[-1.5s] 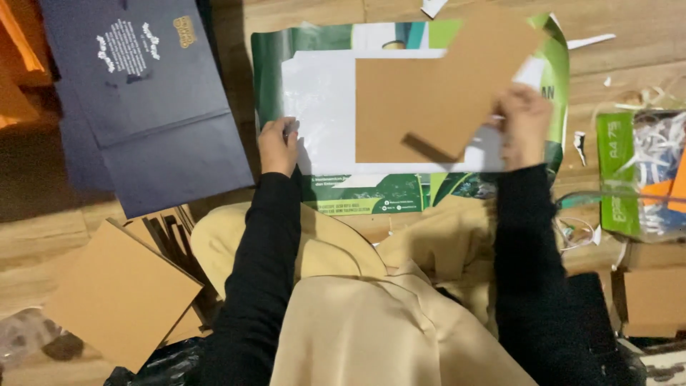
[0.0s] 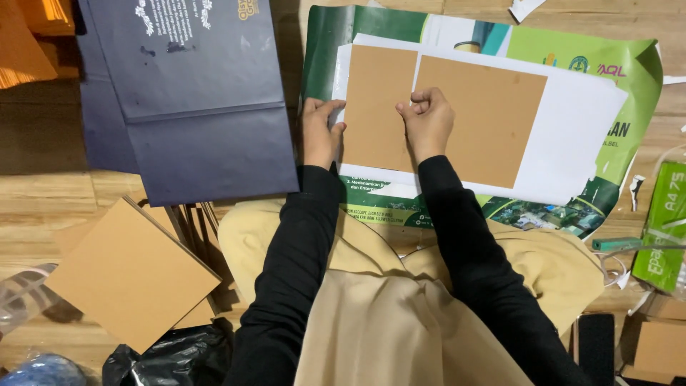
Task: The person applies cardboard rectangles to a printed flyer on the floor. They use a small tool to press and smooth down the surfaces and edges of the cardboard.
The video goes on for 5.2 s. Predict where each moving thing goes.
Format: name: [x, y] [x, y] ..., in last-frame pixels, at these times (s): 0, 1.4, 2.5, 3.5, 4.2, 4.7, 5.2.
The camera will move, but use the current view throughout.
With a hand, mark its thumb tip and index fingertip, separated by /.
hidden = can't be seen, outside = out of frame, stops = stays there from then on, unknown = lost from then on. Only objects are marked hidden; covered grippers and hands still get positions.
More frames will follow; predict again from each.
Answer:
left hand: [344, 122]/[342, 105] [339, 126]/[344, 102] [338, 126]/[346, 105] [341, 124]/[344, 106] [336, 127]/[350, 117] [410, 135]/[407, 128] [511, 158]/[521, 144]
right hand: [401, 105]/[416, 99] [399, 106]/[410, 101] [399, 108]/[411, 104] [399, 108]/[411, 104] outside outside outside

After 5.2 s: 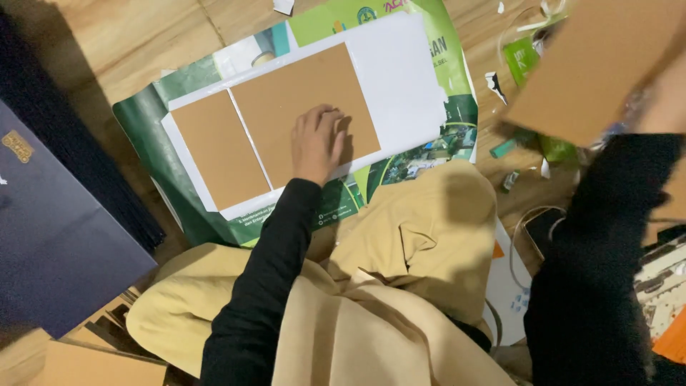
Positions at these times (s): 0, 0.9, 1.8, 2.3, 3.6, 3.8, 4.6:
narrow cardboard rectangle: [220, 149] [220, 149] [220, 149] [220, 149] [211, 157] [196, 106] [165, 26]
narrow cardboard rectangle: [595, 66] [392, 77] [392, 84] [393, 84] [379, 82] [387, 75] [306, 149]
large square cardboard piece: [304, 115] [304, 115] [304, 115] [304, 115] [296, 119] [295, 87] [247, 71]
green printed flyer: [303, 123] [303, 123] [303, 123] [303, 123] [295, 128] [297, 96] [248, 79]
white paper sheet with navy back: [307, 115] [307, 115] [307, 115] [307, 115] [298, 119] [298, 87] [248, 73]
left hand: [342, 132]/[341, 116] [377, 117]/[360, 72] [377, 122]/[362, 75] [378, 122]/[362, 76] [289, 215]/[256, 220] [268, 173]/[227, 180] [242, 159]/[201, 116]
right hand: outside/[650, 2] [407, 59]/[411, 38] [409, 66]/[416, 44] [406, 67]/[415, 43] [437, 33]/[436, 35] [452, 37]/[458, 47] [380, 164]/[409, 157]

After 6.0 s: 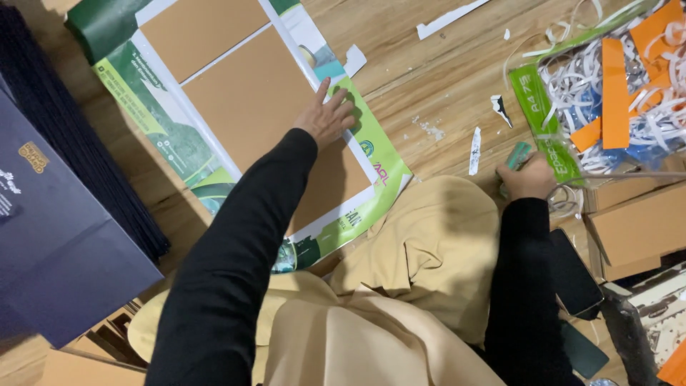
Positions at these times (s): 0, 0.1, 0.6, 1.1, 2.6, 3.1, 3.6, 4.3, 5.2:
small teal tool: [518, 159] [516, 152] [367, 135] [349, 144] [349, 163] [347, 156] [319, 96] outside [323, 148]
left hand: [333, 124]/[341, 119] [332, 120]/[343, 114] [332, 110]/[339, 104] [314, 144]/[334, 93] [319, 145]/[327, 123] [312, 120]/[319, 95] [296, 106]/[303, 87] [301, 121]/[294, 118] [291, 109]/[299, 79]
right hand: [499, 165]/[529, 164] [506, 164]/[526, 158] [351, 151]/[367, 137] [345, 162]/[350, 129] [353, 166]/[355, 158] [351, 161]/[355, 152] [326, 107]/[327, 96] outside [331, 150]/[330, 145]

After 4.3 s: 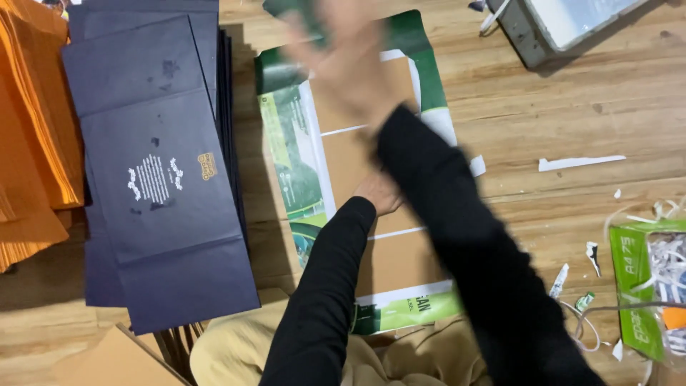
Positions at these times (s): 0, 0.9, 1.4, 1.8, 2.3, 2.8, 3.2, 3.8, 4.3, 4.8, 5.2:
small teal tool: [309, 24] [425, 232] [431, 252] [435, 273] [431, 261] [437, 279] [425, 223] [433, 222] [429, 191] [430, 132] [431, 143]
left hand: [404, 195]/[397, 189] [409, 187]/[428, 167] [410, 186]/[429, 167] [408, 185]/[429, 167] [406, 191]/[429, 169] [406, 189]/[425, 170] [406, 185]/[423, 170] [406, 187]/[424, 168] [410, 175]/[436, 155] [402, 135]/[423, 119] [396, 129]/[419, 111]
right hand: [286, 20]/outside [430, 234]/[428, 228] [444, 221]/[445, 209] [444, 278]/[439, 271] [434, 265]/[445, 274] [438, 285]/[442, 281] [427, 233]/[432, 224] [432, 230]/[434, 218] [424, 201]/[434, 191] [425, 144]/[434, 132] [426, 149]/[436, 140]

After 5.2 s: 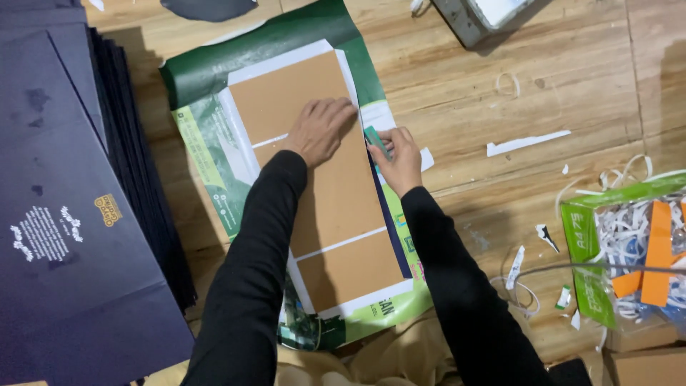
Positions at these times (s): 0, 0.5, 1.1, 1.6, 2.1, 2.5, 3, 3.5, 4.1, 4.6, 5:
small teal tool: [375, 140] [373, 137] [363, 114] [365, 169] [377, 201] [395, 206] [381, 150] [362, 206] [378, 189] [358, 146] [357, 118]
left hand: [336, 129]/[356, 108] [351, 112]/[365, 91] [344, 105]/[341, 103] [336, 104]/[340, 101] [347, 124]/[353, 99] [349, 128]/[353, 102] [340, 132]/[351, 103] [339, 132]/[350, 103] [337, 130]/[348, 106] [330, 131]/[348, 102] [330, 132]/[345, 104]
right hand: [371, 148]/[380, 136] [369, 146]/[375, 132] [360, 122]/[364, 110] [367, 176]/[367, 161] [381, 207]/[381, 194] [390, 213]/[397, 203] [376, 157]/[391, 160] [362, 215]/[367, 207] [379, 194]/[394, 203] [357, 150]/[370, 152] [357, 128]/[362, 119]

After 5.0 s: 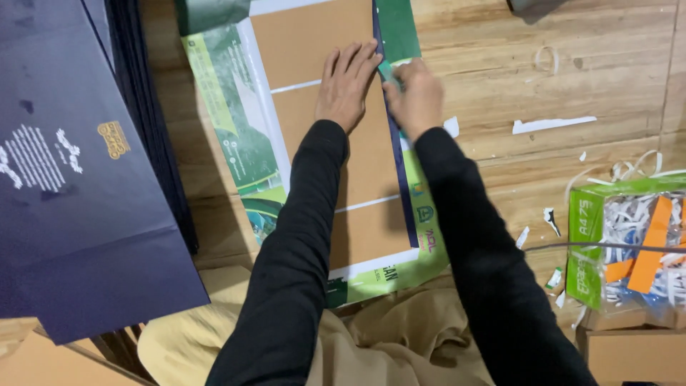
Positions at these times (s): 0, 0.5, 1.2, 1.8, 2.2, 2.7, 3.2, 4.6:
small teal tool: [388, 73] [381, 13] [379, 3] [360, 20] [375, 16] [381, 78] [403, 68] [423, 141]
left hand: [355, 85]/[378, 55] [359, 76]/[377, 56] [360, 76]/[372, 62] [357, 78]/[371, 64] [355, 76]/[354, 61] [355, 65]/[354, 43] [347, 75]/[354, 35] [363, 99]/[356, 60]
right hand: [386, 85]/[393, 75] [377, 26]/[389, 18] [375, 13]/[386, 6] [363, 34]/[376, 25] [374, 29]/[384, 18] [382, 87]/[386, 80] [403, 68]/[404, 69] [420, 154]/[425, 144]

